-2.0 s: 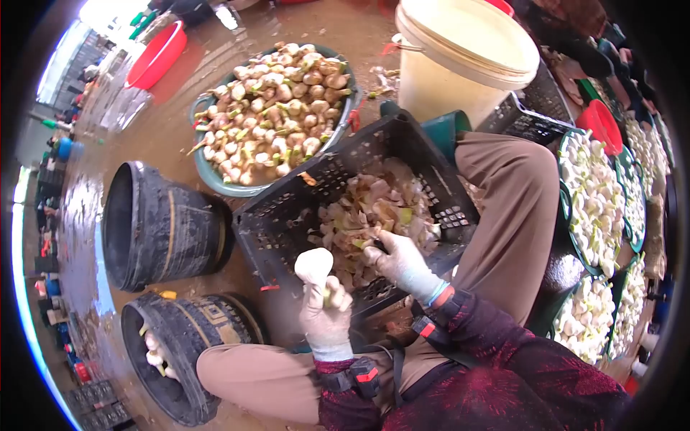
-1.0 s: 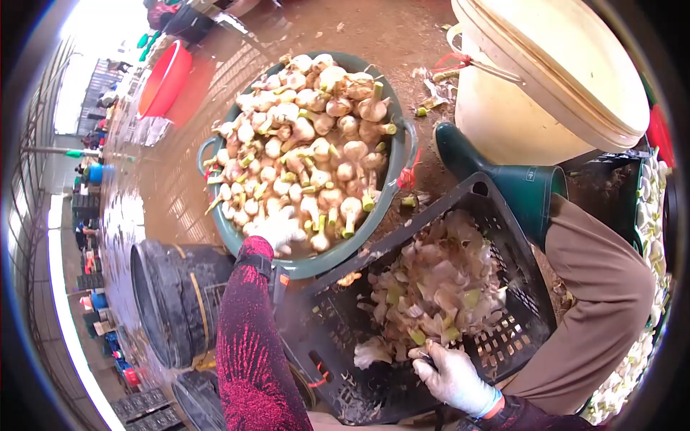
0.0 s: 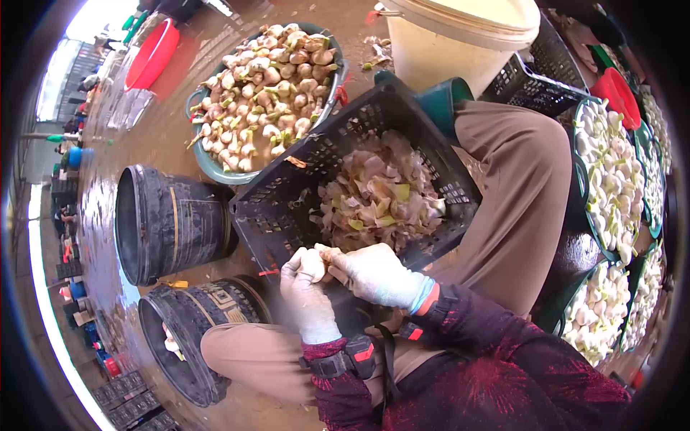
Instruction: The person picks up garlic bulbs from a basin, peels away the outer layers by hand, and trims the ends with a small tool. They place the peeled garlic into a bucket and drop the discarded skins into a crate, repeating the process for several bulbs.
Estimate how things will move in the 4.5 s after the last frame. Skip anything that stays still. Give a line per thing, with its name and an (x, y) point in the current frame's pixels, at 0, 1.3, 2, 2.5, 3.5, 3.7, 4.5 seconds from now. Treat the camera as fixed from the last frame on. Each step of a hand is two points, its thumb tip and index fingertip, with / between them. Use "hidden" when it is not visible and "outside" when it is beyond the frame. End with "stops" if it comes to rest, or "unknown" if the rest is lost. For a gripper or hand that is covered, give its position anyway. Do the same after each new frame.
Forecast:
garlic bulb: (312, 264) (315, 266) (338, 245) (316, 255) hidden hidden hidden
garlic bulb: hidden hidden hidden hidden hidden (257, 136) (313, 260)
small trimming knife: (328, 259) (371, 218) (353, 241) (373, 220) (352, 219) (350, 218) (331, 262)
left hand: (309, 257)/(306, 249) (300, 279)/(299, 252) (341, 255)/(340, 245) (307, 268)/(314, 248) (272, 156)/(270, 137) (245, 138)/(246, 125) (304, 269)/(303, 249)
right hand: (334, 271)/(321, 247) (358, 238)/(370, 223) (352, 253)/(357, 239) (358, 226)/(364, 214) (344, 225)/(351, 221) (340, 224)/(345, 219) (341, 276)/(334, 254)

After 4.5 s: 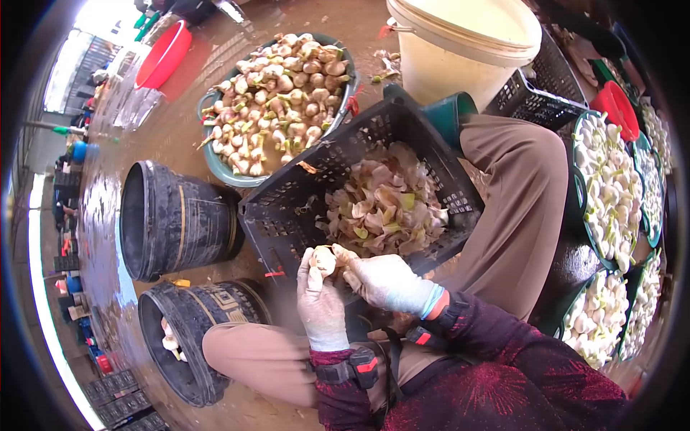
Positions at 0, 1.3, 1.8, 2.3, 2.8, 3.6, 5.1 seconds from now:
garlic bulb: (322, 261) (340, 273) (351, 266) (346, 250) (444, 127) hidden hidden
small trimming knife: (340, 263) (363, 250) (364, 240) hidden hidden hidden (347, 217)
left hand: (313, 269)/(313, 250) (332, 273)/(335, 255) (338, 264)/(342, 253) (329, 263)/(329, 251) (431, 119)/(438, 106) (266, 151)/(272, 153) (283, 212)/(300, 197)
right hand: (349, 277)/(342, 256) (353, 263)/(357, 265) (348, 248)/(351, 252) (361, 228)/(356, 240) (420, 190)/(401, 195) (383, 214)/(375, 219) (347, 236)/(345, 197)

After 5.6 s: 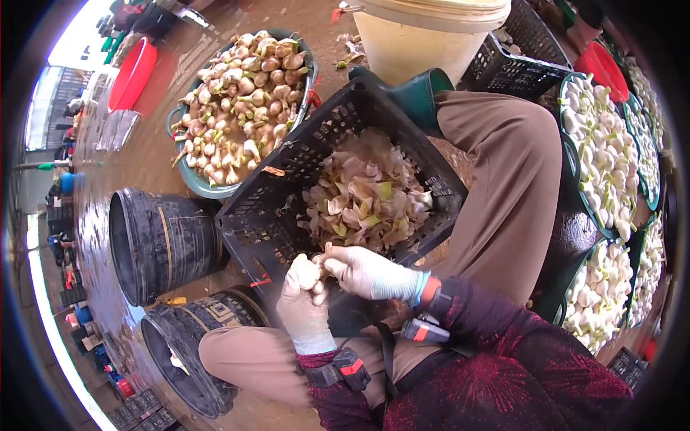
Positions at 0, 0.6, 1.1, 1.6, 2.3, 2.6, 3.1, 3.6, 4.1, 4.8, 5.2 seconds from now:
garlic bulb: (306, 273) (328, 266) (322, 240) (302, 261) (315, 255) (325, 253) (309, 257) (313, 258) (250, 287) (315, 271) (96, 272)
small trimming knife: (323, 262) hidden hidden (354, 205) (331, 241) (350, 222) (330, 248) (366, 193) (357, 229) (332, 233) (341, 237)
left hand: (284, 275)/(302, 258) (311, 277)/(306, 249) (327, 256)/(332, 245) (304, 273)/(300, 261) (317, 271)/(302, 264) (319, 265)/(308, 260) (313, 270)/(309, 259) (301, 275)/(314, 264) (253, 302)/(260, 297) (313, 284)/(327, 278) (106, 278)/(108, 253)
right hand: (325, 266)/(321, 266) (336, 255)/(331, 255) (329, 255)/(331, 242) (341, 225)/(352, 204) (313, 267)/(317, 238) (333, 231)/(343, 225) (325, 268)/(333, 252) (349, 200)/(351, 197) (352, 238)/(354, 227) (318, 241)/(331, 237) (330, 245)/(335, 240)

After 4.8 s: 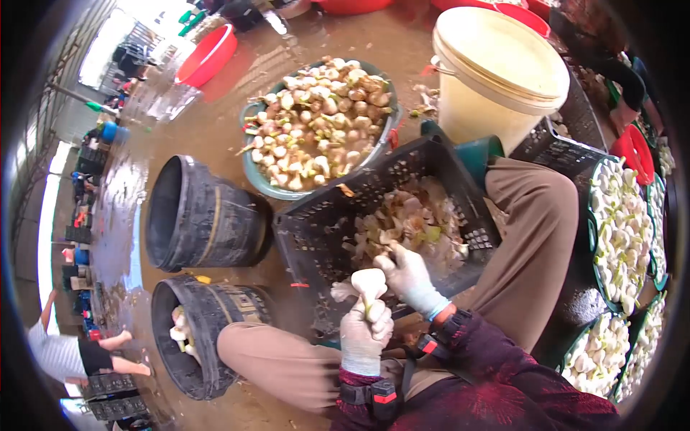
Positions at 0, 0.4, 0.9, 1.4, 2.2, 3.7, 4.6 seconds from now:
garlic bulb: (369, 283) (143, 216) hidden hidden hidden hidden hidden
garlic bulb: hidden hidden hidden (324, 198) (360, 288) (378, 280) (354, 279)
small trimming knife: (389, 255) (394, 261) hidden hidden hidden hidden (387, 271)
left hand: (363, 294)/(378, 292) (151, 226)/(165, 205) (326, 167)/(321, 162) (331, 199)/(323, 191) (366, 275)/(360, 281) (373, 279)/(369, 267) (346, 280)/(343, 268)
right hand: (377, 259)/(387, 259) (383, 265)/(388, 263) (382, 249)/(381, 246) (379, 252)/(381, 224) (378, 294)/(384, 287) (378, 279)/(379, 274) (374, 284)/(375, 271)

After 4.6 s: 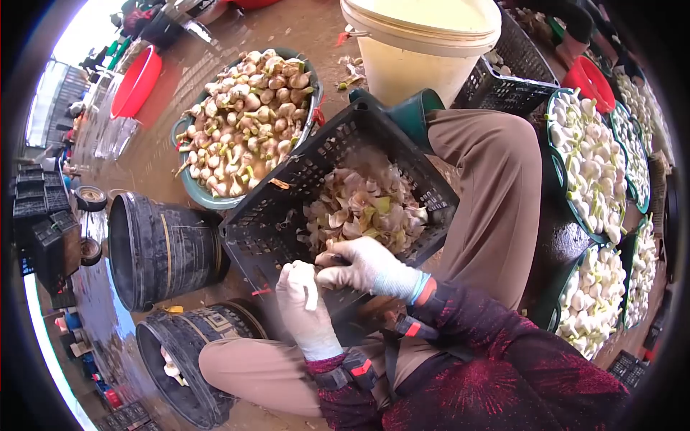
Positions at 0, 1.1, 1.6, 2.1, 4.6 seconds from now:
garlic bulb: (302, 276) (313, 260) (321, 250) (312, 264) hidden
small trimming knife: (334, 260) (337, 256) (343, 246) (365, 207) hidden
left hand: (293, 279)/(289, 267) (316, 270)/(312, 256) (327, 261)/(319, 247) (303, 274)/(315, 267) (304, 277)/(312, 287)
right hand: (323, 278)/(323, 262) (328, 267)/(332, 251) (336, 253)/(345, 247) (343, 216)/(347, 215) (329, 291)/(319, 273)

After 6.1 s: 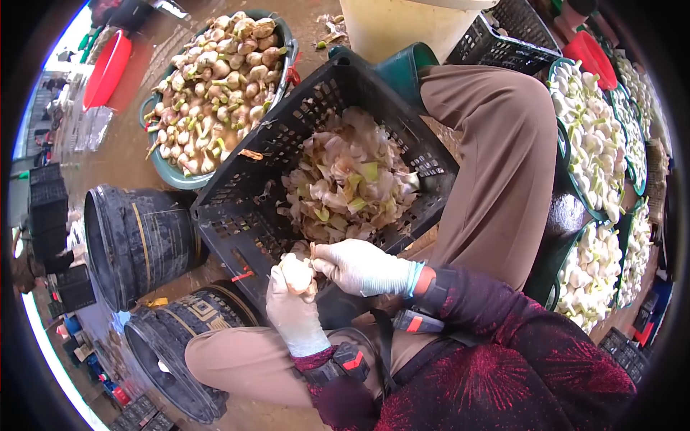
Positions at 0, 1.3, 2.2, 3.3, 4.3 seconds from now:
garlic bulb: (296, 273) (299, 261) (299, 246) (304, 249) (295, 253)
small trimming knife: (312, 256) (325, 221) (328, 234) (328, 220) (319, 249)
left hand: (269, 270)/(288, 258) (284, 270)/(282, 247) (289, 256)/(287, 238) (297, 261)/(286, 240) (305, 263)/(285, 250)
right hand: (315, 268)/(313, 262) (310, 231)/(312, 228) (316, 246)/(324, 234) (318, 239)/(314, 225) (309, 255)/(320, 245)

